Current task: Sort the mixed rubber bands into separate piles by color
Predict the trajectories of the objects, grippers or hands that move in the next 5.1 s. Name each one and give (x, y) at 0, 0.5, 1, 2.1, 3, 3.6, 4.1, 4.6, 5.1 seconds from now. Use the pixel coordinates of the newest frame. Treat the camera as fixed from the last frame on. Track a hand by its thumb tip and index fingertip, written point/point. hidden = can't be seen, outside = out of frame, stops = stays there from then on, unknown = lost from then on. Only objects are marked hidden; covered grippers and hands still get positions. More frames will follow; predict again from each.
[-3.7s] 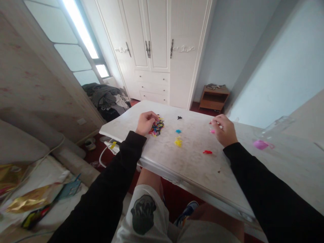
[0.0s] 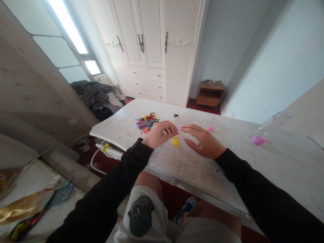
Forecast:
pink rubber band: (178, 131) (178, 131) (178, 131) (179, 131) (213, 124) (211, 126) hidden hidden hidden
black rubber band: hidden hidden hidden hidden hidden hidden hidden (160, 125) (173, 110)
left hand: (179, 133)/(176, 132) (177, 131)/(176, 132) (177, 131)/(176, 132) (175, 130)/(176, 131) (174, 128)/(174, 131) (152, 116)/(155, 116) (156, 127)/(157, 124) (157, 127)/(160, 126) (172, 112)/(172, 109)
right hand: (184, 140)/(178, 131) (184, 140)/(179, 133) (184, 141)/(177, 134) (183, 140)/(177, 135) (215, 118)/(213, 125) (213, 121)/(212, 128) stops

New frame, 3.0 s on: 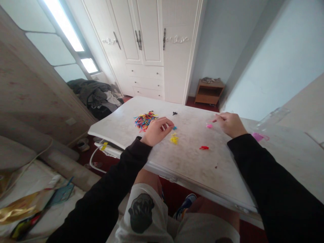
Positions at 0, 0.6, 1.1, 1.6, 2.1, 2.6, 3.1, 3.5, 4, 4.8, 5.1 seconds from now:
black rubber band: hidden hidden hidden (158, 123) (172, 108) (176, 112) (176, 113) (176, 113) hidden hidden hidden
left hand: (173, 126)/(173, 128) (151, 114)/(153, 114) (155, 125)/(156, 122) (156, 125)/(158, 124) (171, 110)/(171, 106) (177, 113)/(177, 109) (175, 115)/(176, 109) (174, 115)/(177, 110) (164, 120)/(163, 119) (160, 121)/(165, 120) (160, 120)/(165, 118)
right hand: (214, 115)/(212, 122) (212, 118)/(211, 125) (212, 118)/(212, 125) (212, 118)/(211, 125) (211, 118)/(211, 126) (209, 118)/(208, 126) (206, 119)/(204, 125) (205, 119)/(204, 126) stops

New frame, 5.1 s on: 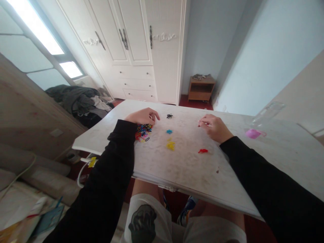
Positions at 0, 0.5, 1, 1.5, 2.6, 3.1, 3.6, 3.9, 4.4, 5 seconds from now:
red rubber band: hidden (155, 120) (165, 120) (176, 126) (202, 146) hidden hidden hidden hidden hidden
red rubber band: hidden hidden hidden hidden hidden hidden hidden hidden (155, 120) (164, 116)
left hand: (153, 125)/(159, 122) (154, 121)/(160, 118) (168, 121)/(168, 115) (179, 128)/(175, 121) (161, 129)/(159, 129) (155, 127)/(156, 126) (151, 129)/(156, 126) (152, 121)/(156, 118) (156, 122)/(158, 117) (165, 119)/(166, 112)
right hand: (199, 122)/(199, 128) (198, 122)/(198, 129) (198, 123)/(197, 129) (186, 138)/(179, 133) (196, 141)/(207, 149) (194, 138)/(210, 144) (192, 134)/(206, 140) (192, 133)/(206, 139) stops

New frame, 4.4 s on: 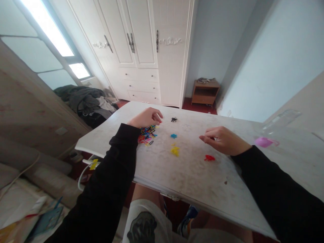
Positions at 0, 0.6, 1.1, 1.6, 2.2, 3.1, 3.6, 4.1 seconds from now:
red rubber band: (159, 123) (169, 120) (177, 131) (179, 137) (185, 132) (196, 135) (197, 136) hidden
black rubber band: hidden hidden hidden hidden (172, 116) (176, 121) stops
left hand: (160, 125)/(162, 120) (170, 123)/(172, 116) (176, 136)/(179, 126) (177, 140)/(182, 130) (174, 117)/(171, 115) (175, 120)/(176, 120) (174, 124)/(178, 123) (174, 124)/(177, 122)
right hand: (199, 138)/(213, 146) (198, 137)/(212, 146) (194, 143)/(188, 137) (187, 154)/(176, 141) (190, 143)/(185, 137) (198, 134)/(196, 139) (198, 135)/(197, 141) unknown

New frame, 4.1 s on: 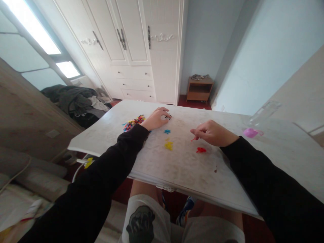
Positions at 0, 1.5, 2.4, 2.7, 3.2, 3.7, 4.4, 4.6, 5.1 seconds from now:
blue rubber band: hidden hidden hidden (153, 120) (170, 132) hidden hidden hidden hidden
left hand: (167, 120)/(171, 118) (149, 111)/(151, 112) (151, 122)/(154, 121) (154, 121)/(157, 118) (168, 138)/(170, 132) (172, 139)/(175, 136) stops

